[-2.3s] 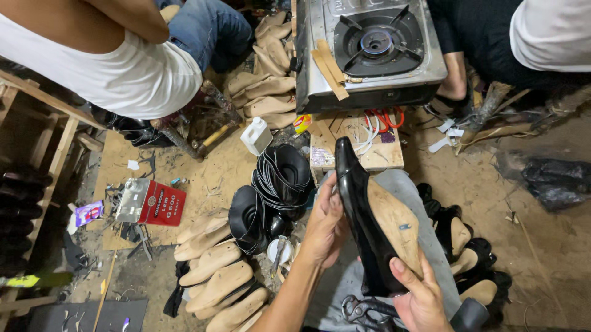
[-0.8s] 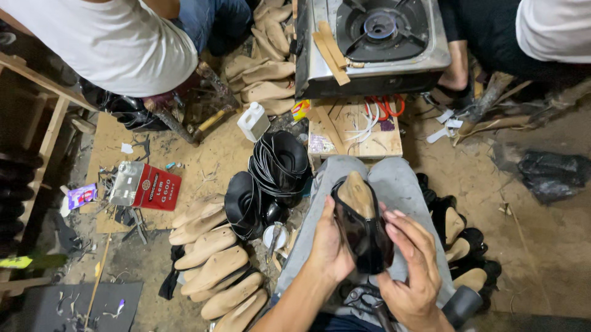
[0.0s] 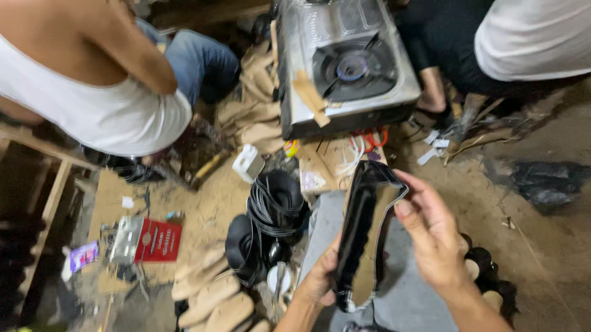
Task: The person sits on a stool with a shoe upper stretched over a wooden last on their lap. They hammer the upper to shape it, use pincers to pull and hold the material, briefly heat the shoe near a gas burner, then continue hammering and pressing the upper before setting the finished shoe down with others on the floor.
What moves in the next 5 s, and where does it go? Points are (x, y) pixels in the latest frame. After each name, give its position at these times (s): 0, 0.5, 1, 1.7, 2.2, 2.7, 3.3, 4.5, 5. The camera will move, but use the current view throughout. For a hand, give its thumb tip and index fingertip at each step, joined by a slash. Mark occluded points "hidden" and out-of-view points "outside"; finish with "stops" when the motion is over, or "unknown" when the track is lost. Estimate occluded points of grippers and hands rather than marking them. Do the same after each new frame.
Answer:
black shoe upper on wooden last: (368, 235) (339, 62) (338, 48) (353, 60) (348, 54) (350, 47) (380, 205) (360, 281) (363, 282)
metal pincers with black handles: hidden hidden hidden hidden hidden hidden hidden outside (396, 316)
left hand: (329, 259)/(364, 219) (340, 38)/(347, 56) (335, 66)/(349, 30) (364, 41)/(358, 51) (347, 75)/(358, 31) (361, 64)/(331, 44) (350, 183)/(368, 174) (339, 220)/(365, 232) (357, 229)/(374, 254)
right hand: (397, 208)/(399, 180) (385, 228)/(384, 220) (396, 221)/(395, 216) (395, 223)/(393, 218) (398, 224)/(395, 218) (398, 224)/(396, 219) (409, 240)/(398, 216) (412, 315)/(400, 312) outside/(378, 315)

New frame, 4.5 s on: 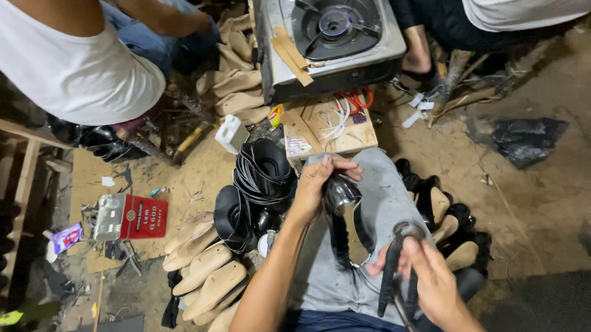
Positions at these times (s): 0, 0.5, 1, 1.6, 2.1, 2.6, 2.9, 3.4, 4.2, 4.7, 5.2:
black shoe upper on wooden last: (348, 219) (352, 221) (354, 224) (355, 223) (358, 224) (350, 226) (349, 226) (348, 228) (346, 240) (334, 217) (328, 238)
metal pincers with black handles: (400, 263) (385, 247) (379, 223) (386, 199) (387, 203) (382, 246) (361, 322) stops
left hand: (325, 160)/(352, 172) (344, 170)/(362, 195) (349, 159)/(366, 183) (351, 152)/(368, 174) (357, 155)/(369, 178) (344, 157)/(361, 180) (342, 163)/(361, 185) (340, 177)/(359, 201) (343, 174)/(348, 197) (328, 179)/(341, 199) (288, 196)/(317, 191)
right hand: (400, 247)/(388, 247) (380, 268)/(367, 249) (378, 242)/(383, 233) (404, 220)/(399, 207) (408, 220)/(405, 213) (370, 249)/(370, 244) (364, 268)/(362, 255) (369, 223)/(357, 198) (359, 218)/(348, 209) (345, 235)/(360, 189) (352, 257)/(354, 229)

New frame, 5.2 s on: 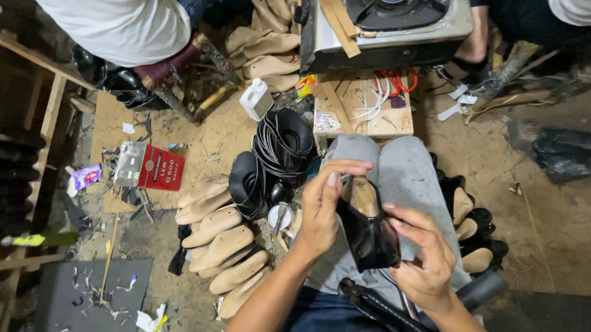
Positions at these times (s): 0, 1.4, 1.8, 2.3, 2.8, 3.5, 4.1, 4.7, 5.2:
black shoe upper on wooden last: (368, 223) outside outside outside outside (379, 107) (359, 202) (369, 220) (373, 232)
metal pincers with black handles: (374, 305) (374, 305) (374, 305) (374, 305) (374, 305) (374, 305) (374, 305) (364, 312) (413, 233)
left hand: (335, 172)/(365, 172) (336, 183)/(347, 174) (336, 184)/(347, 176) (334, 184)/(345, 176) (333, 185)/(345, 176) (333, 159)/(335, 136) (333, 118)/(347, 138) (368, 148)/(384, 170) (377, 157)/(390, 183)
right hand: (386, 246)/(397, 218) outside outside outside outside (416, 134)/(375, 127) (385, 253)/(377, 244) (354, 322)/(360, 311) (394, 217)/(413, 219)

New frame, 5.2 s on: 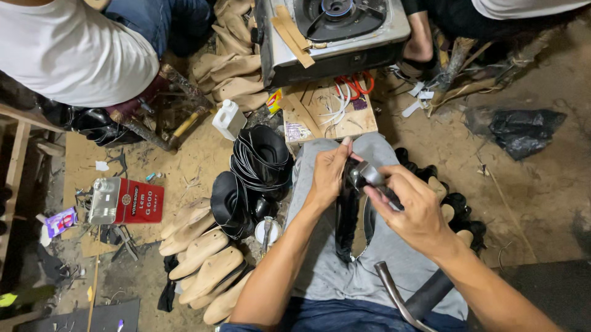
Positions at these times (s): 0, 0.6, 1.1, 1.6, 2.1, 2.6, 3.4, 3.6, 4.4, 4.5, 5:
metal pincers with black handles: (379, 185) (385, 173) (400, 186) (395, 181) (390, 182) (385, 182) (383, 174) (379, 170) (373, 173) stops
left hand: (346, 142)/(362, 165) (351, 137)/(363, 159) (360, 141)/(365, 164) (361, 140)/(365, 164) (361, 139)/(367, 163) (360, 140)/(366, 164) (351, 135)/(358, 159) stops
right hand: (369, 190)/(384, 187) (373, 179)/(379, 170) (415, 209)/(408, 192) (416, 200)/(407, 188) (416, 197)/(410, 187) (407, 196)/(404, 189) (407, 185)/(405, 178) (408, 184)/(398, 174) (396, 180)/(393, 175) (401, 183)/(396, 176) (404, 193)/(393, 184)

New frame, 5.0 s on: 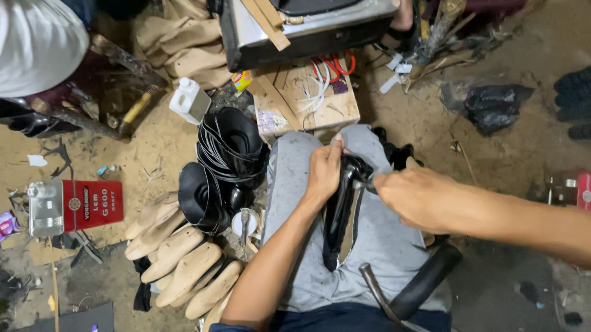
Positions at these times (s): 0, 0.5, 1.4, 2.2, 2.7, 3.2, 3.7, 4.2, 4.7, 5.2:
metal pincers with black handles: (371, 184) (381, 182) (378, 181) (381, 180) (397, 179) (367, 169) (371, 167) (396, 193) (379, 187) (401, 179)
left hand: (338, 138)/(348, 159) (337, 138)/(346, 160) (338, 168)/(354, 147) (348, 174)/(350, 147) (346, 173)/(348, 143) (342, 174)/(348, 148) (345, 175)/(349, 151) (342, 180)/(349, 149) (347, 181)/(351, 152) (349, 180)/(352, 148)
right hand: (401, 203)/(390, 193) (388, 198)/(390, 186) (410, 202)/(395, 183) (388, 194)/(384, 178) (388, 196)/(390, 188) (359, 175)/(370, 159) (360, 177)/(368, 167) (420, 215)/(404, 194) (400, 206)/(394, 195) (406, 199)/(404, 182)

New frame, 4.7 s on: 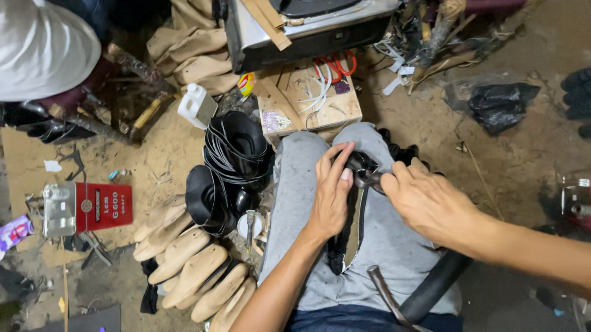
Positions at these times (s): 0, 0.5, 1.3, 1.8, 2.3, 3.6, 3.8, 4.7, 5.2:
black shoe upper on wooden last: (349, 217) (353, 214) (350, 213) (353, 212) (354, 209) (351, 209) (350, 201) (331, 202) (333, 203)
metal pincers with black handles: (381, 181) (403, 171) (384, 176) (385, 172) (386, 169) (375, 275) stops
cobbler's hammer with black handle: (431, 289) (431, 289) (431, 289) (431, 289) (431, 289) (450, 310) (498, 290) (406, 187) (442, 220)
left hand: (349, 173)/(352, 145) (350, 171)/(353, 141) (354, 173)/(353, 141) (355, 169)/(356, 141) (356, 165)/(357, 143) (373, 187)/(349, 134) (376, 200)/(379, 142) (362, 189)/(363, 142) (362, 187)/(363, 141)
right hand: (404, 199)/(397, 187) (409, 191)/(406, 173) (410, 191)/(399, 177) (395, 185)/(393, 175) (394, 183)/(403, 181) (465, 318)/(447, 296) (477, 291)/(471, 265) (392, 198)/(399, 179) (401, 205)/(400, 195)

